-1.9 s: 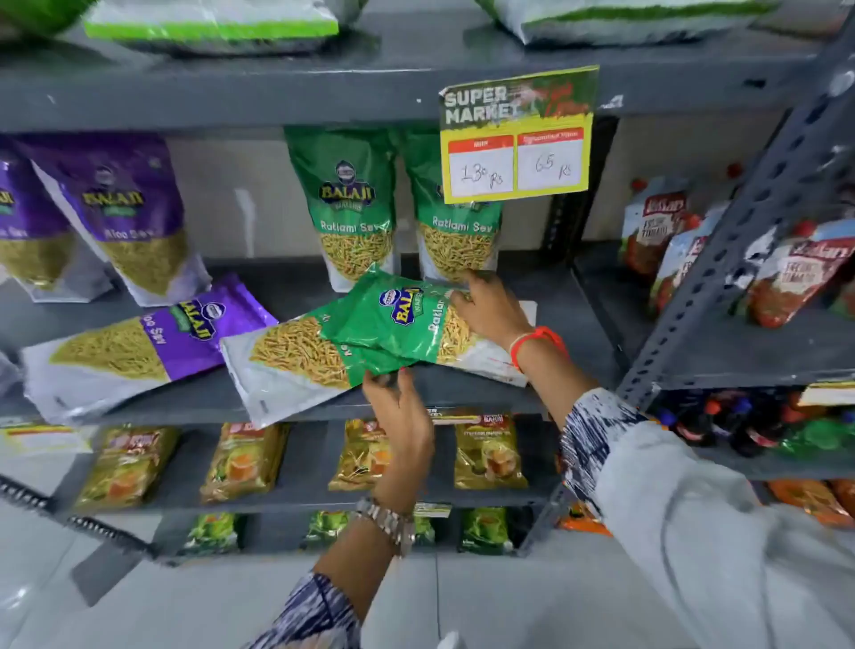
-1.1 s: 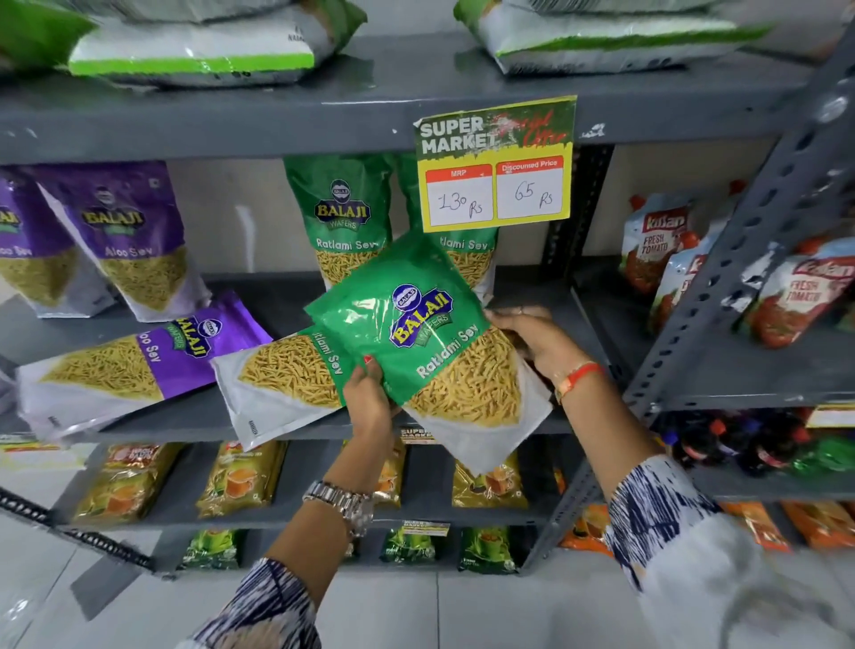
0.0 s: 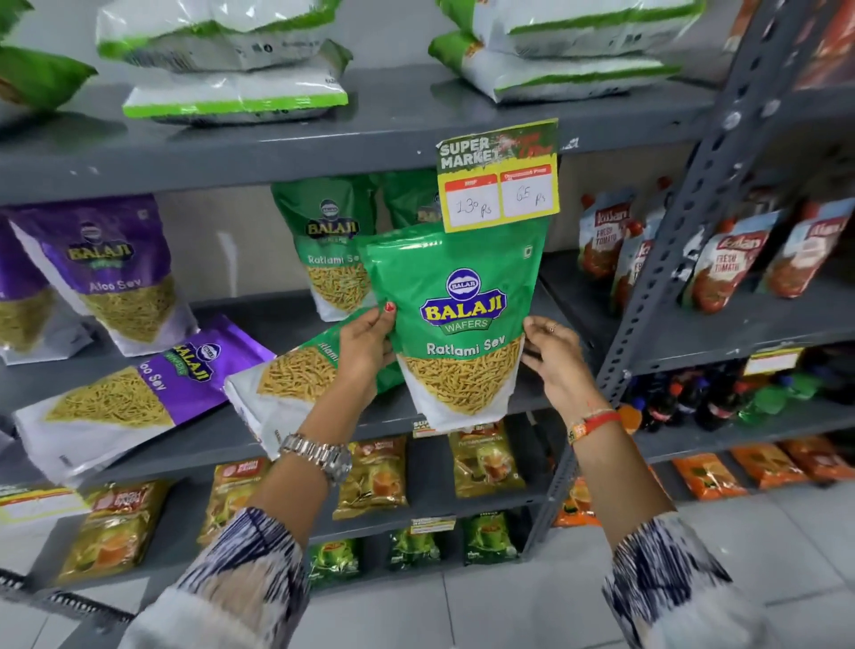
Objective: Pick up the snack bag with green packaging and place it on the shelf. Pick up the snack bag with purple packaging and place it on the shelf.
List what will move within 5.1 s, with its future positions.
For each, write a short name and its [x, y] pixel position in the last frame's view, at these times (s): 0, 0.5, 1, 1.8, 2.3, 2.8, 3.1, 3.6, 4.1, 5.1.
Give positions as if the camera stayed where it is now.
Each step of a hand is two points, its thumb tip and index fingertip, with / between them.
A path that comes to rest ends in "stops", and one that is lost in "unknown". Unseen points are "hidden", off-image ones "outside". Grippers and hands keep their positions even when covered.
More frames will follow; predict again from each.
green Balaji Ratlami Sev bag: [458, 328] [515, 299] stops
green Balaji Ratlami Sev bag: [297, 381] [297, 381] [297, 381] [330, 373] [305, 373] [310, 397] [319, 349] [359, 318] stops
left hand: [392, 309]/[407, 308] [458, 293]/[464, 297] [359, 303]/[359, 304] [300, 341]/[293, 353] [246, 379]/[250, 373] [226, 426]/[234, 431] [248, 389]/[256, 389] [303, 349]/[311, 345] [260, 370]/[261, 355] [111, 365]/[91, 384]
right hand: [525, 325]/[521, 323] [566, 304]/[566, 300] [476, 381]/[480, 378] [367, 401]/[356, 399] [374, 380]/[369, 382] [397, 401]/[394, 403] [397, 346]/[392, 345] [422, 315]/[417, 311] [413, 362]/[428, 351] [171, 426]/[159, 425]

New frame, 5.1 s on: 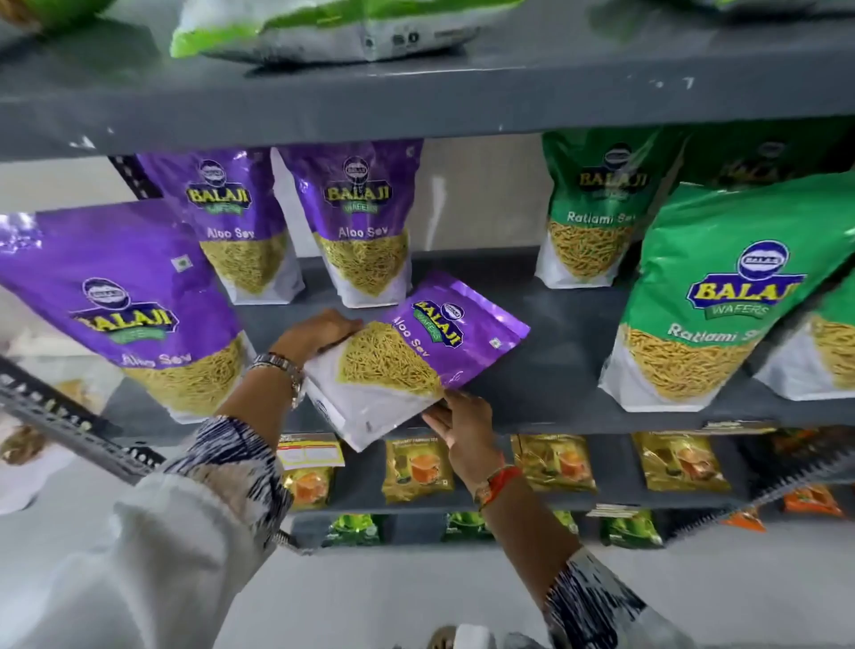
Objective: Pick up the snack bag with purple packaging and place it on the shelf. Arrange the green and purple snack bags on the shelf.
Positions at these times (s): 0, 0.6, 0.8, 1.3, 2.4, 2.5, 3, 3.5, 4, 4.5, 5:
green Balaji Ratlami Sev bag: [822, 341] [822, 341] [822, 341] [822, 341] [822, 341] [822, 341] [822, 341] outside outside outside outside
green Balaji Ratlami Sev bag: [721, 301] [721, 301] [721, 301] [721, 301] [721, 301] [721, 301] [721, 301] [721, 301] [721, 301] [699, 288] [698, 282]
purple Balaji Aloo Sev bag: [407, 355] [462, 336] [473, 345] [373, 297] [451, 368] stops
left hand: [366, 321]/[353, 341] [378, 353]/[383, 360] [380, 364]/[394, 376] [296, 322]/[304, 311] [446, 398]/[404, 392] [527, 407]/[500, 390] outside/[765, 315] [850, 356]/[804, 308] [768, 410]/[740, 398] [679, 376]/[622, 321] [684, 371]/[635, 314]
right hand: [438, 396]/[434, 394] [536, 365]/[538, 373] [555, 375]/[555, 382] [453, 312]/[448, 309] [608, 410]/[619, 398] [676, 414]/[694, 405] outside outside outside [697, 382]/[716, 334] [698, 373]/[721, 334]

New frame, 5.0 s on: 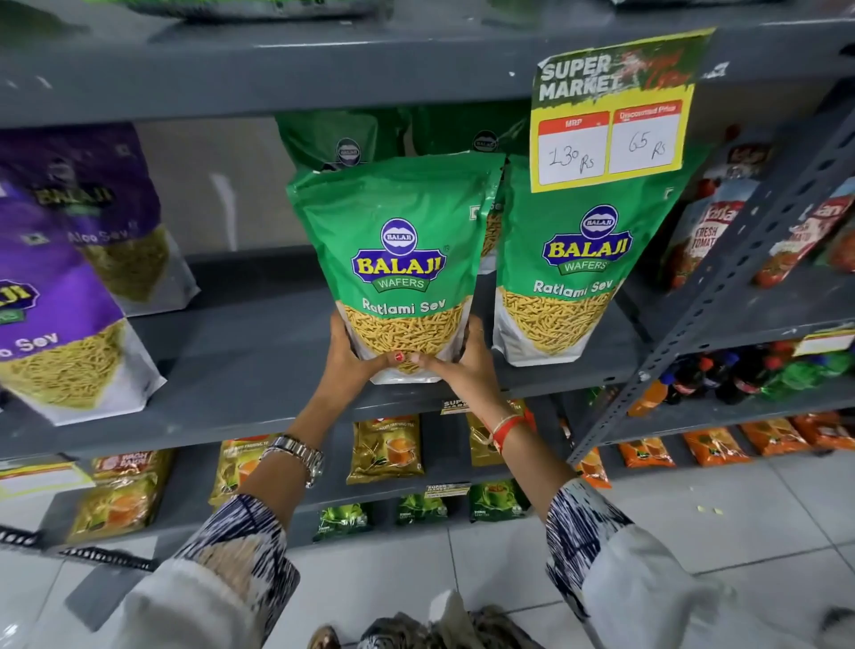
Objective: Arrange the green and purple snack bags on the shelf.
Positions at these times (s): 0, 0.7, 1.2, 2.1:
green Balaji Ratlami Sev bag: [399, 272] [398, 298] stops
purple Balaji Aloo Sev bag: [53, 328] [53, 328] [50, 317] [34, 319]
left hand: [403, 355]/[363, 304] [51, 404]/outside [52, 402]/[22, 367] outside
right hand: [413, 357]/[451, 317] [98, 404]/[165, 334] [66, 399]/[111, 348] outside

